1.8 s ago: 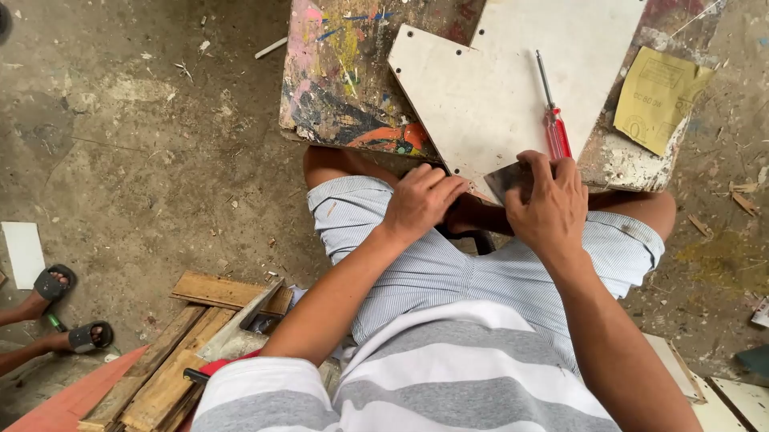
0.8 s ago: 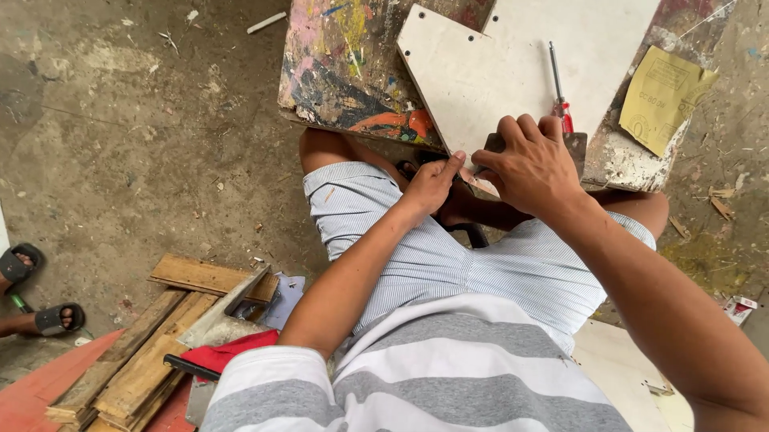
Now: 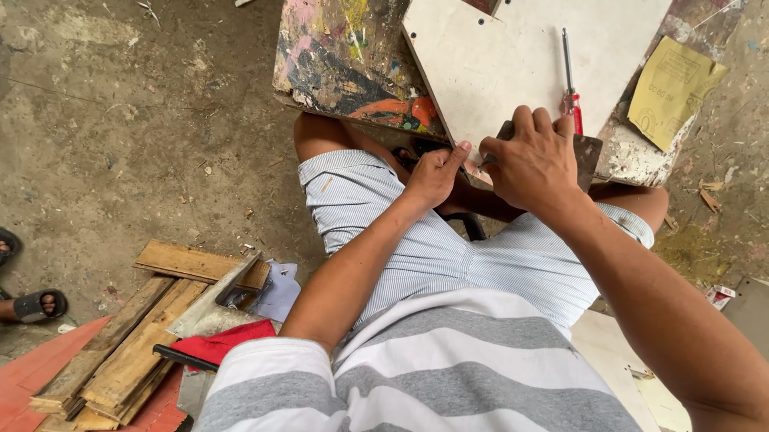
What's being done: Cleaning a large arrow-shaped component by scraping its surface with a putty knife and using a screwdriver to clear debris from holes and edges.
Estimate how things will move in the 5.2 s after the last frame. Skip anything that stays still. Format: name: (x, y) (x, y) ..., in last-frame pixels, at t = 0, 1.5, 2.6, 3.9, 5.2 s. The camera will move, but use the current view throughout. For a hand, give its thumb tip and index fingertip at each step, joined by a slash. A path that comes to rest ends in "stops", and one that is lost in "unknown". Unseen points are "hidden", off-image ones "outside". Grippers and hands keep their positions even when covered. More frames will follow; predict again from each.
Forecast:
flat metal scraper blade: (555, 154) (556, 160) (521, 217) (529, 216) (528, 216)
left hand: (468, 145)/(452, 183) (467, 147)/(457, 180) (482, 183)/(462, 183) (483, 163)/(481, 164) (478, 176)/(470, 176)
right hand: (486, 171)/(488, 154) (486, 173)/(493, 158) (513, 185)/(519, 165) (520, 187)/(526, 172) (520, 186)/(524, 171)

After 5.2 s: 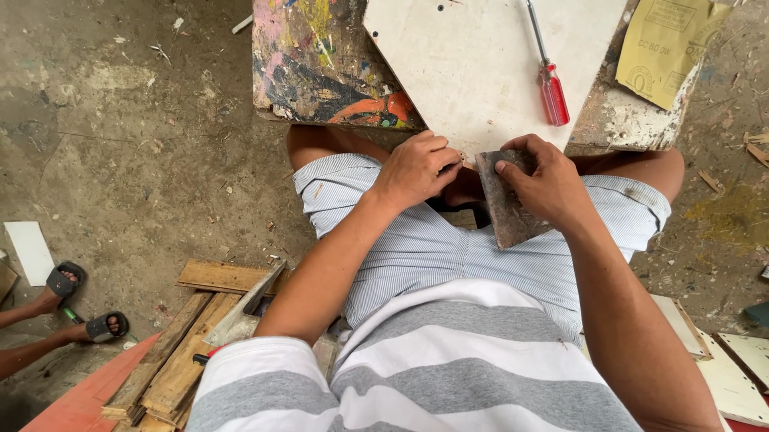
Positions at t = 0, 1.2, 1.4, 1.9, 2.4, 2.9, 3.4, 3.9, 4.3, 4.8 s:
flat metal scraper blade: (512, 198) (513, 198) (514, 197) (513, 193) (514, 195) (515, 194) (530, 195) (554, 197) (587, 131) (501, 131)
left hand: (459, 164)/(452, 165) (461, 152)/(453, 160) (460, 150)/(457, 159) (446, 147)/(442, 146) (456, 153)/(449, 159) (436, 173)/(418, 162) (427, 137)/(417, 138) (452, 182)/(428, 177) (418, 163)/(438, 159) (421, 151)/(426, 154)
right hand: (498, 169)/(503, 153) (498, 166)/(505, 151) (499, 166)/(506, 150) (495, 164)/(501, 149) (495, 166)/(501, 149) (498, 165)/(504, 150) (514, 170)/(513, 153) (524, 160)/(532, 152) (572, 90)/(586, 71) (481, 148)/(478, 126)

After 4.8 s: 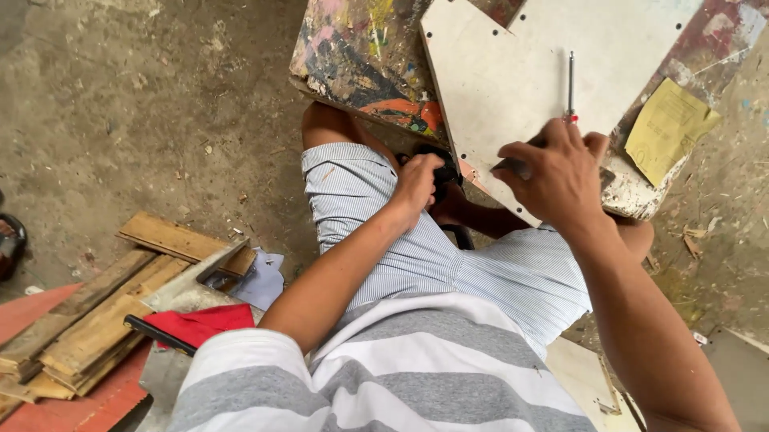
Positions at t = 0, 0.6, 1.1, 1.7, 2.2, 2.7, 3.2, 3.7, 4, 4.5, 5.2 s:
flat metal scraper blade: (541, 162) (540, 147) (554, 162) (550, 214) (665, 89) (677, 99) stops
red-handled screwdriver: (571, 112) (571, 112) (571, 112) (571, 112) (571, 112) (571, 112) (571, 112) (571, 112) (572, 115) (556, 188) (543, 193)
left hand: (440, 162)/(441, 166) (456, 143)/(451, 174) (455, 145)/(445, 183) (456, 147)/(433, 178) (423, 165)/(444, 164) (471, 171)/(476, 156) (476, 172)/(483, 163) (476, 180)/(485, 172) stops
right hand: (503, 174)/(506, 153) (481, 171)/(479, 166) (484, 176)/(485, 164) (514, 175)/(517, 171) (739, 118)/(763, 107) (659, 259)/(632, 249) (662, 267)/(644, 264) (691, 205)/(694, 209) (551, 156)/(582, 129) (572, 206)/(571, 189) (549, 206)/(558, 186)

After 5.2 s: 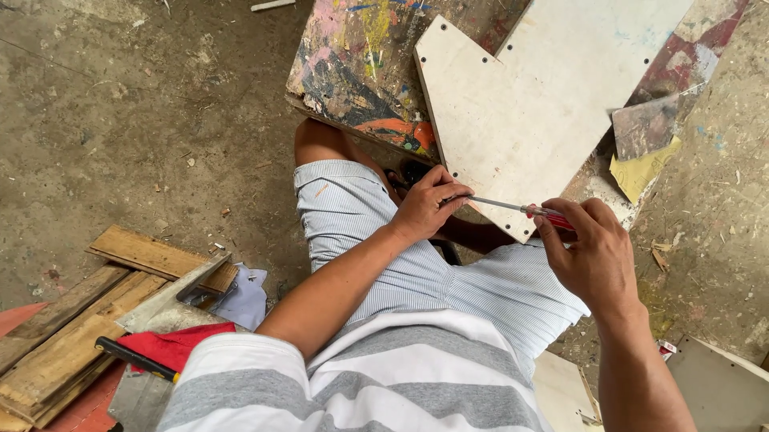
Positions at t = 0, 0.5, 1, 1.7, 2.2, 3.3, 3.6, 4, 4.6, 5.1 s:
red-handled screwdriver: (531, 210) (532, 208) (508, 201) (495, 201) (502, 195) (507, 203) (514, 199) (514, 195) (514, 189) hidden
right hand: (538, 223)/(546, 203) (537, 218)/(544, 201) (519, 218)/(502, 203) (494, 212)/(477, 190) (498, 209)/(502, 171) (501, 221)/(494, 180) (494, 203)/(520, 160) (508, 212)/(509, 169) (490, 210)/(494, 168) (497, 216)/(494, 176)

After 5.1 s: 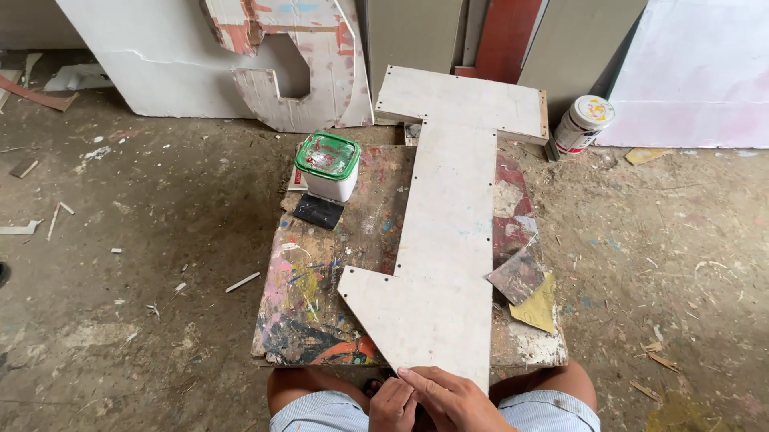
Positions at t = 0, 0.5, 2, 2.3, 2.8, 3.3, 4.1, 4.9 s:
red-handled screwdriver: hidden hidden (435, 378) (433, 381) (442, 381) (441, 382) (446, 363) (451, 358)
left hand: (413, 382)/(414, 388) (424, 386)/(421, 382) (399, 367)/(405, 381) (406, 371)/(414, 387) stops
right hand: (420, 399)/(398, 370) (413, 386)/(406, 360) (451, 392)/(454, 386) (440, 389)/(441, 373) (456, 390)/(452, 383) (464, 392)/(448, 374) (459, 368)/(442, 354) (461, 360)/(446, 348)

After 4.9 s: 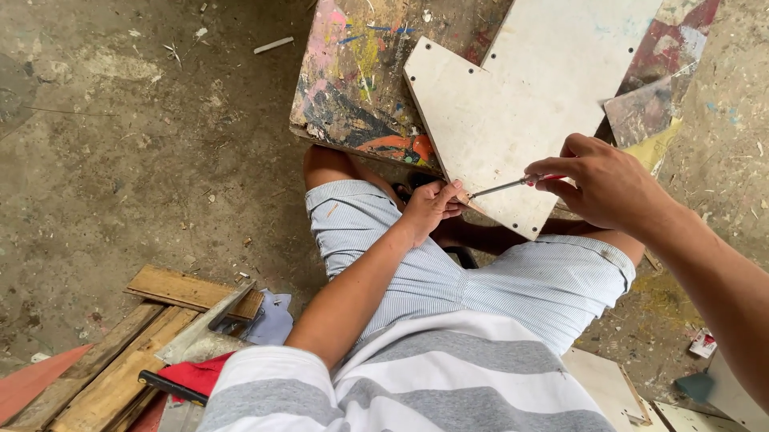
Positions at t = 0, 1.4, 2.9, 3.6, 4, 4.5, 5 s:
red-handled screwdriver: (529, 180) (527, 177) (477, 184) (467, 202) (464, 192) (468, 184) (469, 181)
right hand: (543, 185)/(527, 168) (527, 182)/(538, 174) (480, 201)/(489, 215) (488, 208)/(486, 203) (477, 204)/(480, 204) (475, 198)/(488, 211) (478, 198)/(486, 206)

